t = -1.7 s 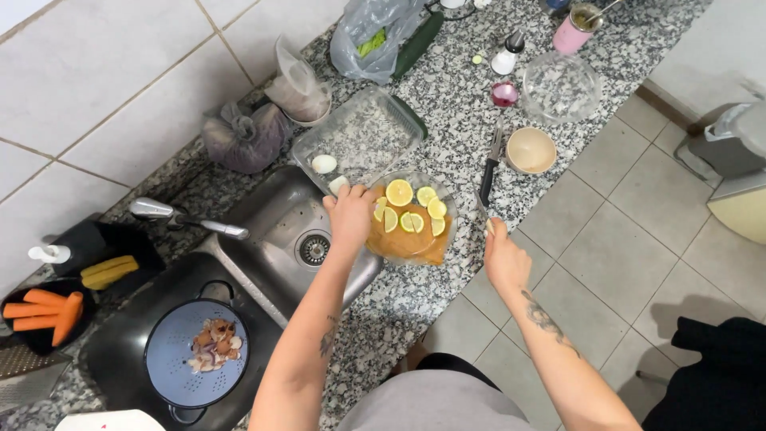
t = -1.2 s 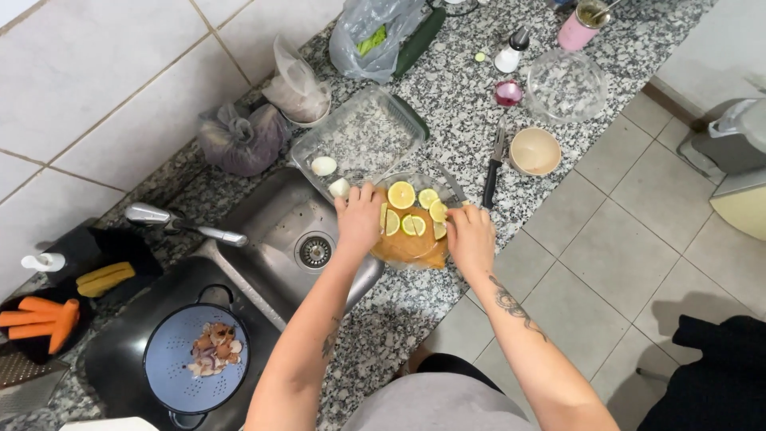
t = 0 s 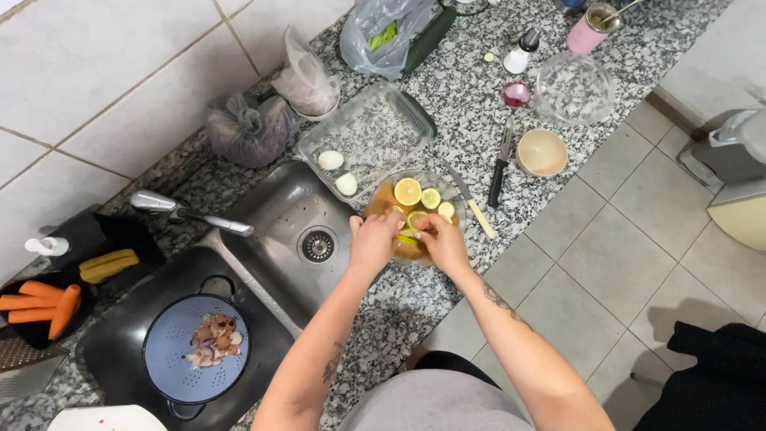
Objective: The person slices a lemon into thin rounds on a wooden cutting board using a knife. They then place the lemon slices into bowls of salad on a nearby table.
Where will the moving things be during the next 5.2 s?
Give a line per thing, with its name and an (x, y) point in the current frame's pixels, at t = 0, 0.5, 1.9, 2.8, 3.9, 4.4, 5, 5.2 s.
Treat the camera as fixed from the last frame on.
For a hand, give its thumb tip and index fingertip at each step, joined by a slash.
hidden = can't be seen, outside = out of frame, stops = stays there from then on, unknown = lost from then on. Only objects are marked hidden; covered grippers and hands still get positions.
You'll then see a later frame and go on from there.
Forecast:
small bunch of lemon half-slices: (407, 239) (406, 237) (434, 246) outside outside outside outside outside
left hand: (396, 243)/(399, 226) (398, 243)/(401, 233) (382, 269)/(381, 240) outside outside outside outside outside
right hand: (417, 235)/(417, 227) (426, 232)/(432, 216) (439, 250)/(435, 235) outside outside outside outside outside

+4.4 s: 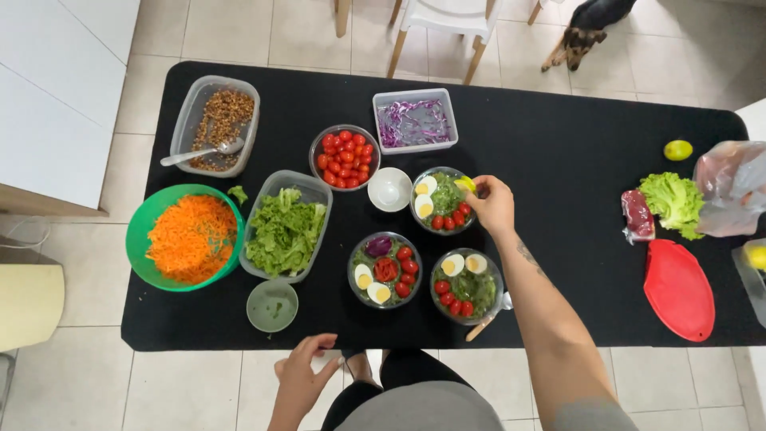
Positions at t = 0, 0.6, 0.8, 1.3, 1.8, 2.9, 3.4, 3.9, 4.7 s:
single lemon half-slice: hidden hidden hidden hidden hidden outside outside outside (482, 189)
left hand: (337, 357)/(336, 339) (334, 335)/(330, 321) (332, 344)/(328, 328) outside/(323, 424) outside outside outside outside unknown
right hand: (467, 194)/(472, 188) (461, 192)/(463, 176) (477, 194)/(472, 179) (452, 308)/(438, 297) outside outside outside outside (478, 188)/(475, 182)

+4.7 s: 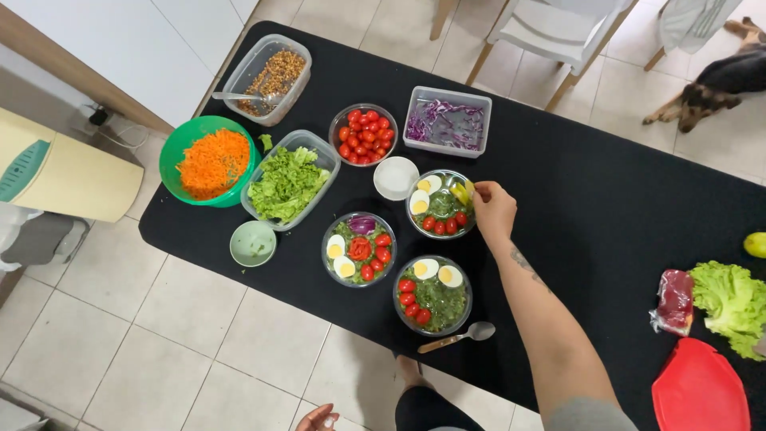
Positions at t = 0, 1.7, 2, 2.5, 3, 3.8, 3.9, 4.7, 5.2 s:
single lemon half-slice: (468, 190) (441, 207) hidden hidden hidden hidden hidden hidden hidden
right hand: (476, 194)/(475, 188) (379, 282)/(380, 270) outside outside outside outside outside outside outside

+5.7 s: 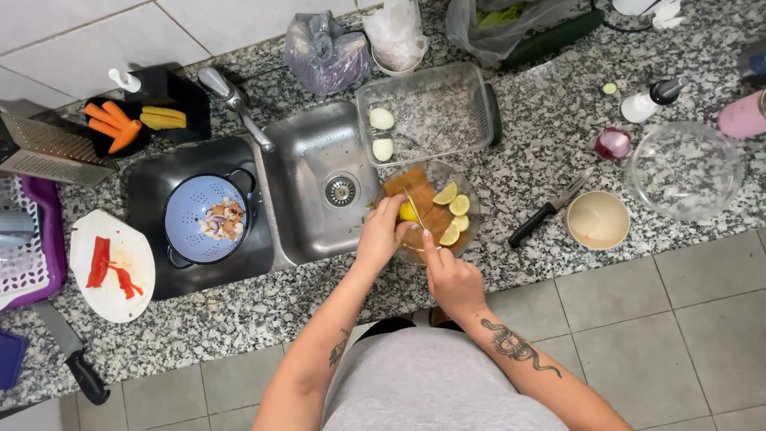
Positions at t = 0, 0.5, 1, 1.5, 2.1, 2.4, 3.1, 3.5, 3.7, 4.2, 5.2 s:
lemon half: (408, 212) (406, 210) (405, 211) (406, 208) (404, 204) (404, 206) (403, 202) stops
left hand: (415, 223)/(407, 199) (413, 221)/(402, 196) (412, 222)/(402, 196) (411, 218)/(401, 195) (409, 216)/(398, 196) (409, 216)/(398, 197) (408, 212)/(396, 197) (407, 210)/(395, 196) stops
right hand: (436, 259)/(423, 232) (428, 251)/(416, 225) (424, 247)/(414, 220) (429, 252)/(416, 224) (428, 254)/(418, 227) (433, 262)/(421, 235) (431, 259)/(419, 233) (429, 259)/(418, 232) (431, 261)/(420, 234) (423, 253)/(417, 229) (430, 264)/(420, 237)

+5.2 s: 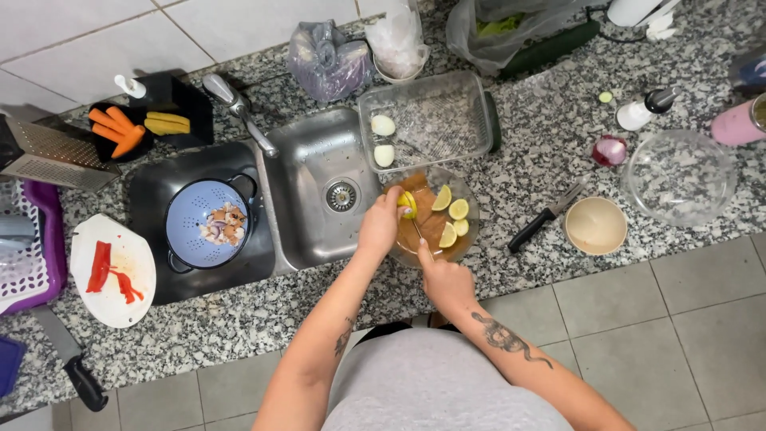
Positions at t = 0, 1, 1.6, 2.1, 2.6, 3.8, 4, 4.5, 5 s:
cream-handled knife: (416, 227) (417, 233) (423, 231) (447, 251) (437, 228) (423, 222) (427, 231) (475, 230) (516, 191)
lemon half: (406, 205) (406, 209) (400, 217) (450, 201) stops
left hand: (408, 209)/(401, 192) (409, 212)/(402, 194) (413, 229)/(400, 196) (433, 225)/(431, 177) (417, 231)/(411, 202) (414, 226)/(405, 205) (415, 226)/(406, 205) (413, 230)/(403, 209) (414, 232)/(408, 208)
right hand: (431, 269)/(422, 242) (433, 272)/(423, 247) (440, 273)/(433, 251) (467, 285)/(462, 264) (455, 263)/(446, 238) (440, 266)/(425, 236) (449, 279)/(434, 250) (490, 269)/(480, 242) (460, 219)/(467, 196)

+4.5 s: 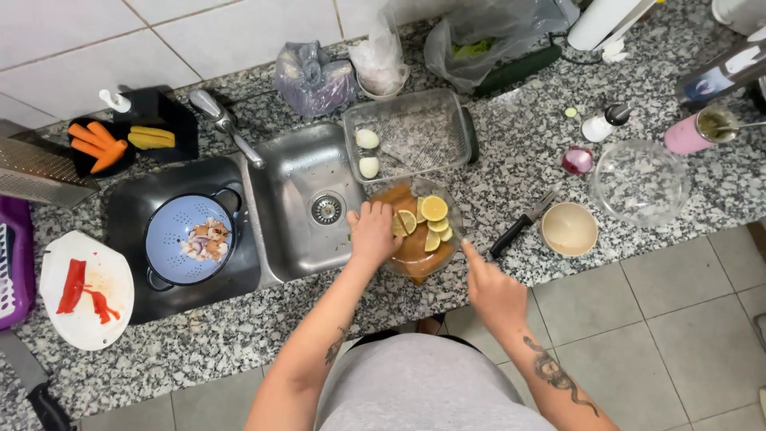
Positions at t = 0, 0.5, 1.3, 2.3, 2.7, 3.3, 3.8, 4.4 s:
cream-handled knife: (458, 233) (495, 196) stops
stack of lemon half-slices: (405, 221) (405, 221) (408, 223) (408, 230) (404, 229) (408, 234) (412, 228) (405, 238)
left hand: (399, 235)/(389, 214) (400, 236)/(393, 213) (399, 215)/(409, 208) (402, 239)/(405, 221) (395, 239)/(394, 223) (399, 243)/(392, 231) (412, 240)/(401, 225) (406, 246)/(402, 229)
right hand: (474, 268)/(464, 242) (444, 222)/(450, 200) (443, 206)/(449, 199) (437, 233)/(436, 223) (428, 241)/(426, 235) (420, 240)/(419, 226) (436, 233)/(432, 215) (502, 428)/(511, 414)

